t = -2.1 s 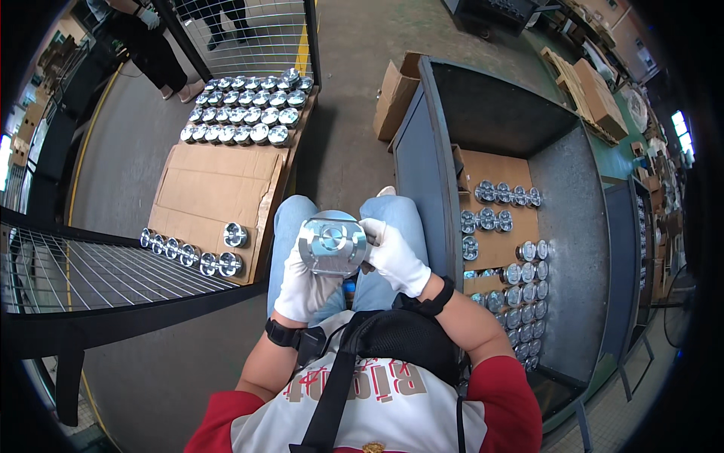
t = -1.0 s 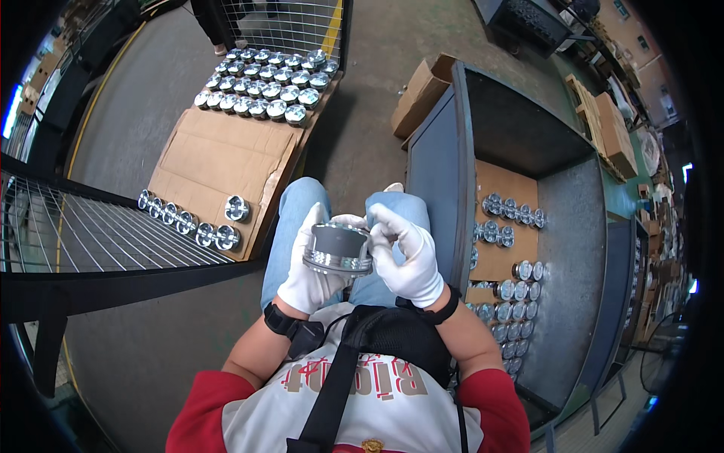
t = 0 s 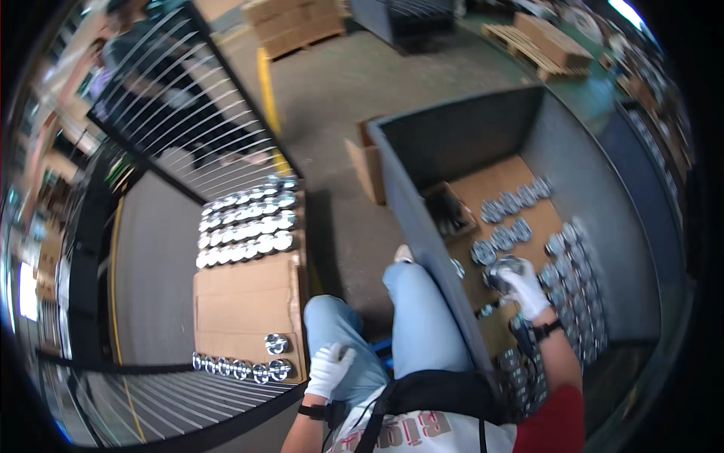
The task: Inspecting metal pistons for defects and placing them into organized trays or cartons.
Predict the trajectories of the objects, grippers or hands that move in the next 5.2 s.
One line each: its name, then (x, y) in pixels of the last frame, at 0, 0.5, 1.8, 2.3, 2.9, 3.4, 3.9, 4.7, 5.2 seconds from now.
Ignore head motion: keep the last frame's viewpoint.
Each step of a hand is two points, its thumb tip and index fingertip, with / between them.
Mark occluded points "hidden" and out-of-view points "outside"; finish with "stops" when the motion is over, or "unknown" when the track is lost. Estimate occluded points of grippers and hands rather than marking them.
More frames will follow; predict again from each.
shiny metal piston: (505, 273) (460, 301) hidden hidden hidden hidden hidden hidden hidden
shiny metal piston: hidden hidden hidden (507, 236) (318, 342) (343, 332) (346, 337) (344, 355) (343, 359)
left hand: (350, 350)/(341, 347) (333, 344)/(332, 344) (350, 340)/(347, 339) (371, 315)/(378, 308) (299, 338)/(314, 325) (320, 330)/(340, 317) (322, 339)/(339, 324) (311, 335)/(349, 323) (302, 342)/(335, 328)
right hand: (502, 272)/(506, 260) (451, 295)/(465, 298) (447, 286)/(453, 268) (504, 267)/(515, 223) (347, 327)/(343, 298) (362, 322)/(353, 322) (361, 328)/(356, 329) (359, 339)/(349, 335) (360, 342)/(346, 336)

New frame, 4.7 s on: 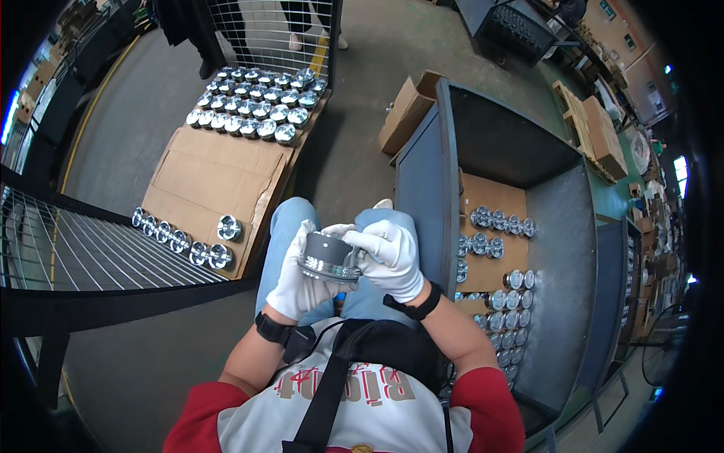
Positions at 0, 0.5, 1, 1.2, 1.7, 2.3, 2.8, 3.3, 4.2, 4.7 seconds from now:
left hand: (303, 222)/(349, 227) (293, 224)/(335, 225) (298, 226)/(338, 231) (293, 226)/(328, 232) (285, 225)/(317, 229) (280, 235)/(296, 217) (297, 222)/(338, 213) (291, 225)/(328, 224) (286, 222)/(321, 224) (275, 224)/(296, 205)
right hand: (356, 246)/(353, 236) (353, 251)/(348, 236) (351, 254)/(349, 242) (351, 253)/(345, 241) (351, 249)/(342, 223) (339, 261)/(350, 235) (336, 267)/(339, 226) (329, 286)/(335, 233) (331, 279)/(337, 225) (346, 260)/(350, 238)

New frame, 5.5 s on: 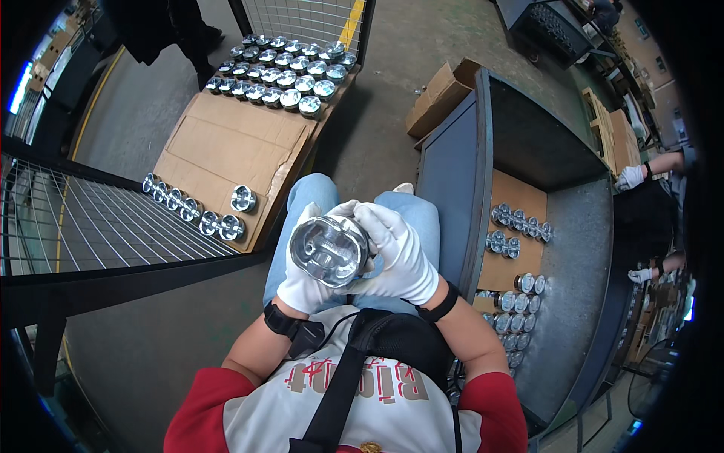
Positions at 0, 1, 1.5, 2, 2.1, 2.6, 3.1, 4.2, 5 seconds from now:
shiny metal piston: (329, 249) (326, 242) (336, 233) (365, 226) (405, 212) (560, 252) (502, 295) (492, 268) (492, 268)
shiny metal piston: hidden hidden hidden hidden hidden (489, 324) hidden (449, 316) (522, 234)
left hand: (309, 207)/(355, 205) (303, 211)/(341, 205) (307, 206)/(344, 205) (320, 205)/(345, 202) (323, 211)/(342, 210) (312, 215)/(318, 218) (310, 210)/(315, 217) (304, 210)/(309, 215) (321, 218)/(332, 220)
right hand: (343, 285)/(358, 209) (345, 276)/(368, 207) (345, 266)/(354, 231) (374, 236)/(369, 226) (403, 229)/(398, 214) (544, 252)/(544, 248) (481, 271)/(482, 273) (449, 308)/(461, 322) (552, 248)/(525, 209)

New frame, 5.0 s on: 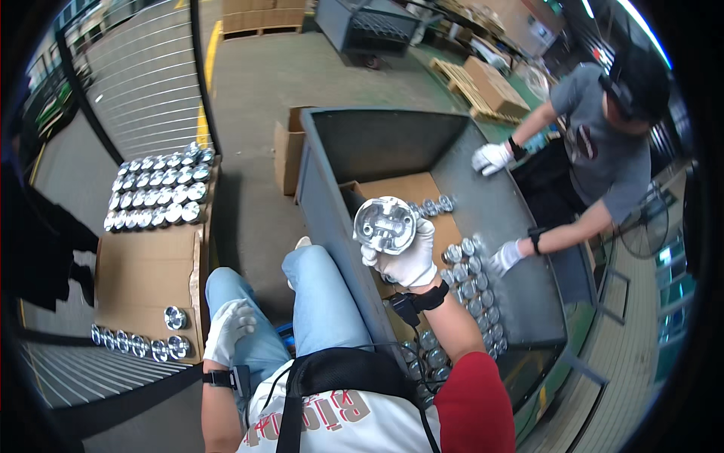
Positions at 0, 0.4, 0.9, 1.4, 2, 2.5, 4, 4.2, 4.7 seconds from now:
shiny metal piston: (385, 225) (262, 274) (240, 306) (237, 314) (242, 316) stops
left hand: (231, 304)/(242, 302) (221, 270)/(242, 260) (211, 299)/(230, 289) (210, 303)/(229, 292) (212, 304)/(231, 293) (211, 305)/(231, 294) (216, 304)/(236, 295) stops
right hand: (420, 217)/(377, 204) (262, 306)/(253, 240) (255, 289)/(248, 274) (250, 305)/(249, 304) (254, 309)/(252, 309) stops

